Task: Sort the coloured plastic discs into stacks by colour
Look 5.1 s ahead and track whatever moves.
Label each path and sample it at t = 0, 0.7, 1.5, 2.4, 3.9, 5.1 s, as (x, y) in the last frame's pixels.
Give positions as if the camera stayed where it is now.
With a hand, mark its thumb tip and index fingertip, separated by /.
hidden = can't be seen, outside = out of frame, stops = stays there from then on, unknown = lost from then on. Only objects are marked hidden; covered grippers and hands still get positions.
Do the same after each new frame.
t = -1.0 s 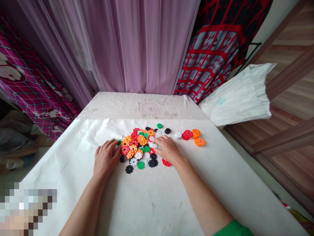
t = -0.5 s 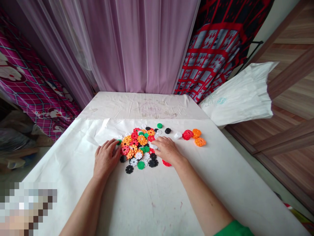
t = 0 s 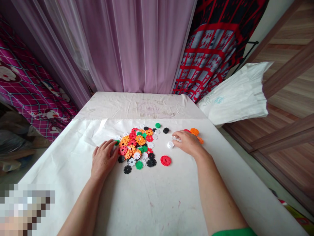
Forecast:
white plastic disc: (151, 145) (151, 145) (152, 145) (174, 139) (172, 143) hidden
right hand: (175, 141)/(172, 137) (173, 145)/(171, 143) (157, 148)/(149, 146) (174, 144)/(172, 137) (180, 144)/(172, 139) (161, 135)/(154, 132)

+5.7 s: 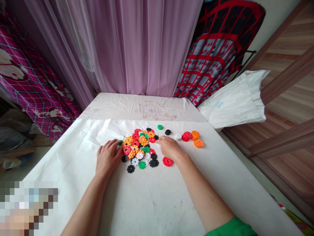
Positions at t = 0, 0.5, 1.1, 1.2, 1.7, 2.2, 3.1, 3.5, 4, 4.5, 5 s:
black plastic disc: (156, 137) (157, 136) (170, 127) (169, 129) (168, 131) stops
white plastic disc: (158, 134) (158, 134) (158, 134) (158, 134) (158, 134) (157, 133) (173, 143) (172, 145) hidden hidden hidden
white plastic disc: hidden hidden hidden hidden hidden hidden hidden hidden (160, 141) (176, 140) (173, 144)
right hand: (164, 145)/(157, 146) (157, 139)/(155, 135) (173, 126)/(170, 127) (172, 128)/(169, 128) (171, 127)/(167, 126) (156, 137)/(154, 132) (177, 143)/(175, 143) (174, 141)/(172, 140) (161, 144)/(157, 140) (179, 145)/(177, 139) (176, 148)/(171, 140)

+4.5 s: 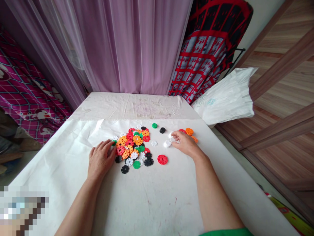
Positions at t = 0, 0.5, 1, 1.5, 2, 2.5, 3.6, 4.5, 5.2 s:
stack of white discs: (167, 144) (167, 144) (167, 144) (167, 144) (167, 144) (167, 144) (166, 144) (174, 141) (174, 141)
white plastic disc: (154, 143) (154, 143) (154, 143) (154, 144) (164, 138) (168, 143) hidden hidden hidden
right hand: (174, 144)/(171, 137) (170, 146)/(165, 139) (170, 147)/(165, 141) (154, 146)/(152, 145) (163, 141)/(160, 134) (170, 144)/(167, 137) (166, 145)/(166, 143) (175, 144)/(178, 138) (183, 149)/(181, 148)

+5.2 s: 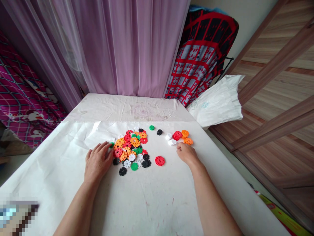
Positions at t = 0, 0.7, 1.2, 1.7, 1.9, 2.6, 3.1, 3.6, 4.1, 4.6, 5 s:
pile of mixed coloured discs: (132, 149) (132, 149) (132, 149) (132, 149) (132, 149) (131, 149) (131, 146) (131, 147) (132, 149) (130, 151) (133, 156)
left hand: (112, 149)/(112, 145) (112, 149)/(112, 145) (111, 149)/(111, 145) (106, 159)/(105, 153) (108, 165)/(108, 156) (134, 182)/(129, 165) (143, 165)/(137, 151) (139, 175)/(137, 159) (134, 141)/(130, 133) (141, 164)/(140, 150) (135, 176)/(133, 158)
right hand: (180, 150)/(177, 149) (176, 148)/(173, 148) (174, 150)/(171, 149) (173, 153)/(170, 152) (173, 153)/(169, 152) (169, 158)/(165, 157) (169, 158)/(165, 157) (168, 160)/(165, 161) stops

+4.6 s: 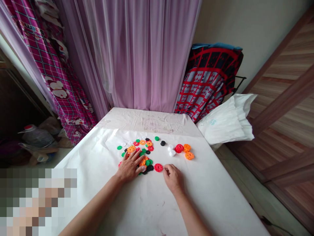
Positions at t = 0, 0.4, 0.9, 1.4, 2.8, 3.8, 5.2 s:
white plastic disc: hidden hidden hidden hidden (145, 163) (145, 163) (152, 175)
left hand: (144, 167)/(145, 156) (137, 175)/(138, 161) (137, 172)/(134, 155) (144, 163)/(141, 151) (123, 167)/(123, 158) stops
right hand: (168, 170)/(164, 170) (168, 170)/(165, 170) (170, 171)/(169, 169) (171, 170)/(169, 169) (162, 158)/(162, 154) (144, 166)/(144, 164) (152, 178)/(151, 175)

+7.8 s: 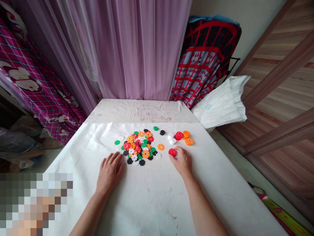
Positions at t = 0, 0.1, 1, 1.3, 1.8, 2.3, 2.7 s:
orange plastic disc: (146, 154) (146, 154) (146, 154) (146, 154) (147, 155) (162, 146) (162, 146)
right hand: (173, 153)/(174, 149) (172, 154)/(173, 149) (171, 154)/(170, 150) (164, 155)/(163, 151) (147, 157)/(146, 153) (161, 147)/(162, 144) (161, 148)/(159, 147)

